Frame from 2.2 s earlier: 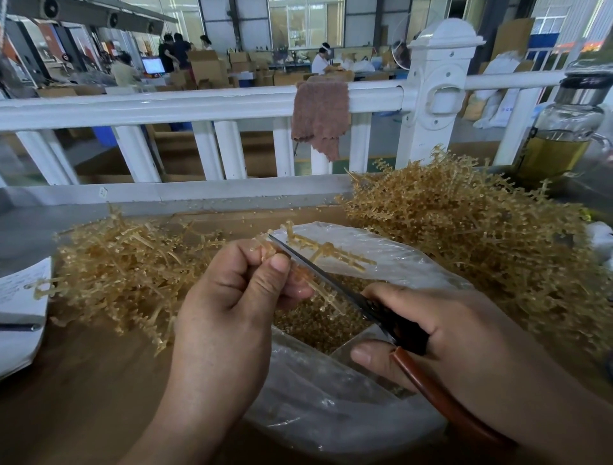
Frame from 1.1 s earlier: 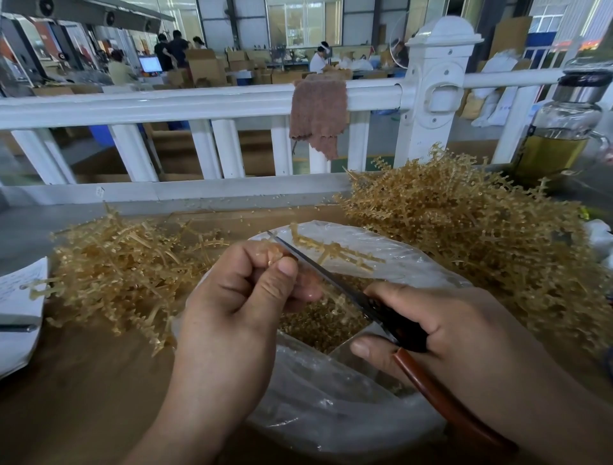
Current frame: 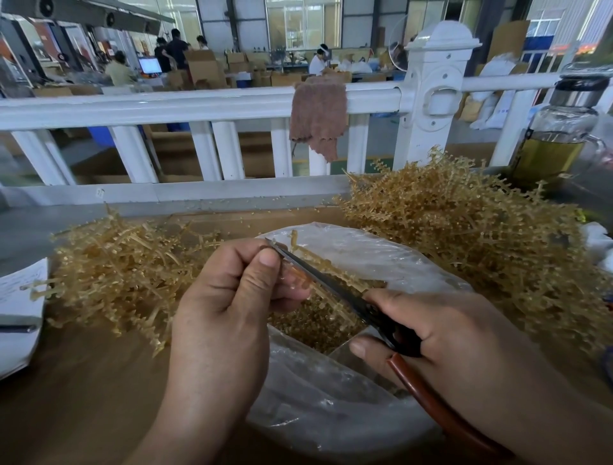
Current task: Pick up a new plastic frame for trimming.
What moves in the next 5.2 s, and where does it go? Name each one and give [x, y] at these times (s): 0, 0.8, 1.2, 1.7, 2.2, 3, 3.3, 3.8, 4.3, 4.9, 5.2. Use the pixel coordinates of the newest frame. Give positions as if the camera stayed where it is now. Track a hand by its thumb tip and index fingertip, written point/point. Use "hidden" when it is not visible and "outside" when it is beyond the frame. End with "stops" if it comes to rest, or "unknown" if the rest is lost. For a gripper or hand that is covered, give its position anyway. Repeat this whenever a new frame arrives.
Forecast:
red-handled scissors: [385, 325] [385, 325] [415, 282] [476, 253] [421, 289] [414, 281] [416, 293] [404, 313] [402, 320] [407, 317] [411, 317]
amber plastic sprue frame: [314, 275] [314, 277] [338, 273] [374, 294] [388, 351] [281, 278] [277, 267] [261, 270] [270, 270] [280, 275] [285, 279]
left hand: [266, 254]/[288, 260] [265, 249]/[285, 259] [301, 267]/[307, 274] [352, 331]/[328, 269] [407, 374]/[383, 348] [294, 271]/[274, 271] [276, 258]/[262, 263] [250, 251]/[250, 261] [265, 249]/[266, 258] [273, 252]/[266, 263] [276, 255]/[267, 263]
right hand: [358, 343]/[358, 306] [356, 350]/[360, 311] [364, 309]/[371, 252] [406, 260]/[398, 235] [372, 325]/[370, 250] [375, 314]/[368, 257] [384, 323]/[367, 251] [369, 362]/[352, 282] [368, 361]/[360, 297] [378, 356]/[370, 294] [380, 353]/[370, 297]

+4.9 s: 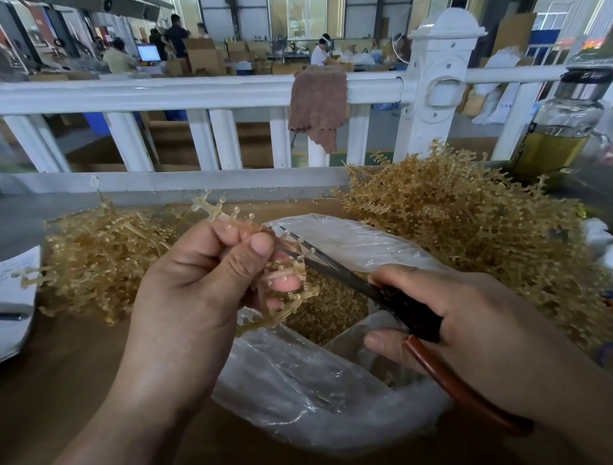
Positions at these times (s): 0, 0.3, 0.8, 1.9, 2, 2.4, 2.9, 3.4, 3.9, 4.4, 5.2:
amber plastic sprue frame: [273, 264] [278, 268] [280, 274] [277, 271] [277, 270] [276, 268] [277, 266] [274, 267] [284, 273] [279, 272] [289, 279]
left hand: [266, 240]/[259, 252] [269, 242]/[260, 251] [275, 242]/[273, 248] [267, 243]/[276, 252] [268, 243]/[275, 253] [263, 245]/[271, 251] [265, 243]/[272, 252] [263, 244]/[271, 250] [277, 251]/[278, 259] [275, 248]/[271, 254] [285, 251]/[281, 261]
right hand: [373, 348]/[366, 286] [375, 345]/[366, 288] [377, 344]/[372, 297] [372, 337]/[356, 286] [375, 335]/[356, 287] [372, 336]/[359, 291] [370, 332]/[357, 292] [370, 334]/[361, 292] [373, 329]/[370, 291] [371, 326]/[358, 293] [369, 331]/[362, 302]

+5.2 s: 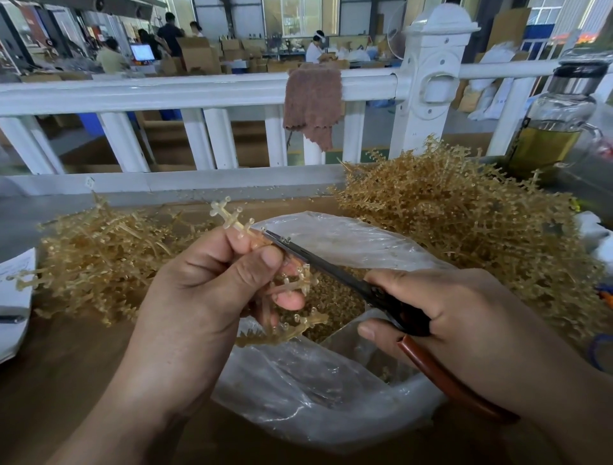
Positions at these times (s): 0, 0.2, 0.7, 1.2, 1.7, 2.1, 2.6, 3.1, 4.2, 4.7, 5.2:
amber plastic sprue frame: [284, 276] [282, 276] [282, 276] [279, 274] [279, 275] [290, 281] [292, 281] [293, 281] [290, 282] [299, 288] [300, 287]
left hand: [280, 249]/[276, 258] [278, 250]/[271, 260] [274, 249]/[269, 259] [268, 258]/[266, 265] [254, 235]/[265, 260] [272, 247]/[284, 272] [276, 249]/[286, 277] [271, 248]/[282, 276] [270, 247]/[277, 276] [282, 254]/[289, 286] [287, 254]/[295, 287]
right hand: [364, 327]/[358, 298] [365, 325]/[356, 294] [362, 327]/[357, 299] [354, 330]/[358, 301] [360, 338]/[355, 288] [366, 336]/[357, 284] [368, 332]/[366, 296] [369, 327]/[363, 292] [366, 339]/[358, 284] [365, 337]/[358, 292] [364, 329]/[357, 294]

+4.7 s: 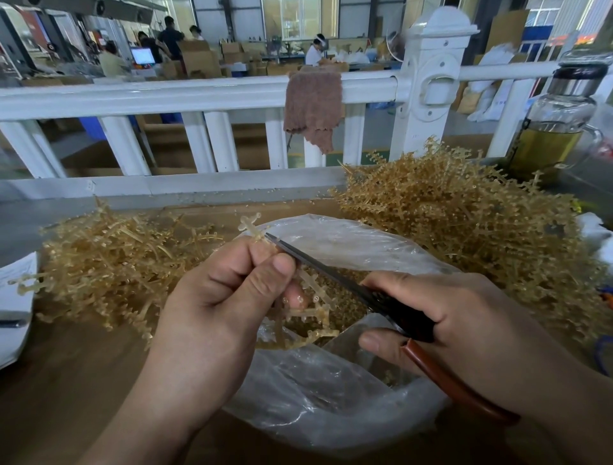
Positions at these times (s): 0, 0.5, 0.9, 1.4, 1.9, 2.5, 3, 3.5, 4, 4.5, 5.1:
red-handled scissors: [398, 313] [399, 312] [394, 314] [392, 312] [399, 313] [393, 315] [396, 313] [395, 313] [391, 316] [387, 316] [390, 277]
amber plastic sprue frame: [301, 292] [302, 292] [297, 290] [299, 291] [302, 295] [307, 297] [307, 298] [310, 302] [312, 303] [308, 303] [302, 304]
left hand: [284, 259]/[291, 291] [289, 258]/[297, 291] [258, 243]/[270, 259] [267, 239]/[273, 258] [275, 245]/[278, 269] [273, 245]/[284, 267] [276, 246]/[281, 267] [281, 250]/[292, 275] stops
right hand: [368, 341]/[360, 296] [366, 333]/[359, 298] [361, 329]/[360, 301] [365, 327]/[363, 305] [367, 337]/[365, 291] [364, 326]/[359, 303] [362, 338]/[356, 283] [362, 339]/[348, 287] [359, 328]/[349, 291] [352, 330]/[349, 295] [370, 321]/[348, 267]

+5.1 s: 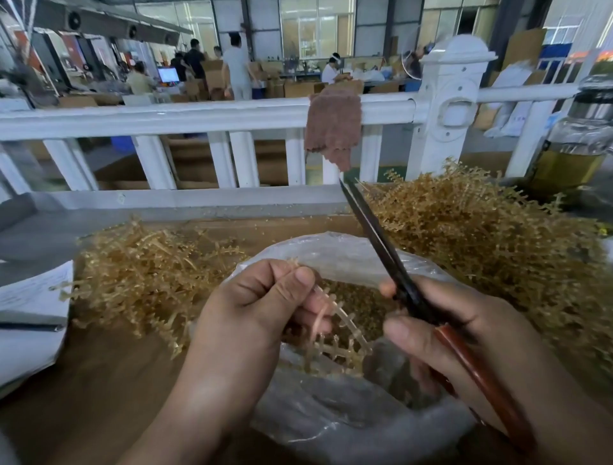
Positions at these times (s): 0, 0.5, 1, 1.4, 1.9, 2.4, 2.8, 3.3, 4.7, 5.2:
red-handled scissors: [414, 299] [425, 307] [462, 278] [468, 277] [438, 294] [444, 297] [442, 301] [427, 326] [415, 330] [416, 330]
amber plastic sprue frame: [328, 321] [352, 317] [370, 293] [384, 294] [366, 293] [341, 282] [328, 278] [273, 252] stops
left hand: [311, 271]/[317, 295] [329, 276]/[318, 272] [335, 280]/[363, 267] [405, 342]/[390, 310] [360, 314]/[359, 320] [367, 320]/[334, 315] [343, 293]/[343, 299] [306, 283]/[300, 268] [315, 280]/[297, 271] [324, 284]/[297, 275]
right hand: [395, 340]/[372, 286] [381, 334]/[382, 274] [410, 289]/[417, 243] [414, 294]/[424, 246] [390, 320]/[395, 260] [396, 316]/[401, 256] [396, 318]/[397, 262] [394, 366]/[373, 296] [383, 359]/[375, 304] [386, 357]/[376, 311]

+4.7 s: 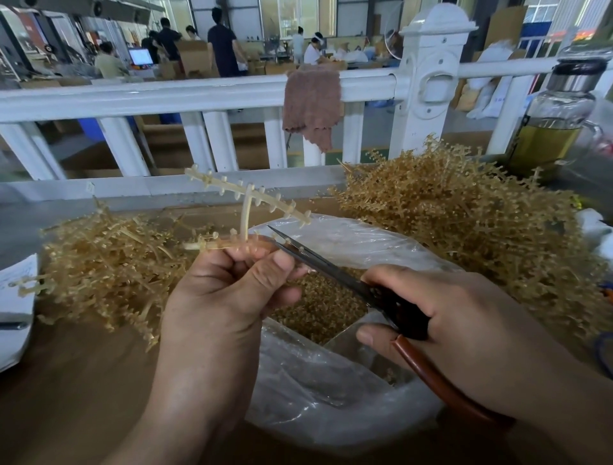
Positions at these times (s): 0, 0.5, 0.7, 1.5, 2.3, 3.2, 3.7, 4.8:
left hand: [289, 261]/[272, 253] [298, 264]/[270, 257] [287, 260]/[272, 256] [287, 258]/[268, 249] [303, 266]/[268, 251] [288, 259]/[272, 251] [273, 252]/[276, 255] [291, 255]/[278, 255]
right hand: [362, 339]/[355, 284] [365, 336]/[356, 291] [366, 338]/[355, 292] [369, 334]/[351, 283] [368, 328]/[354, 290] [370, 330]/[358, 295] [368, 331]/[368, 300] [376, 332]/[362, 289]

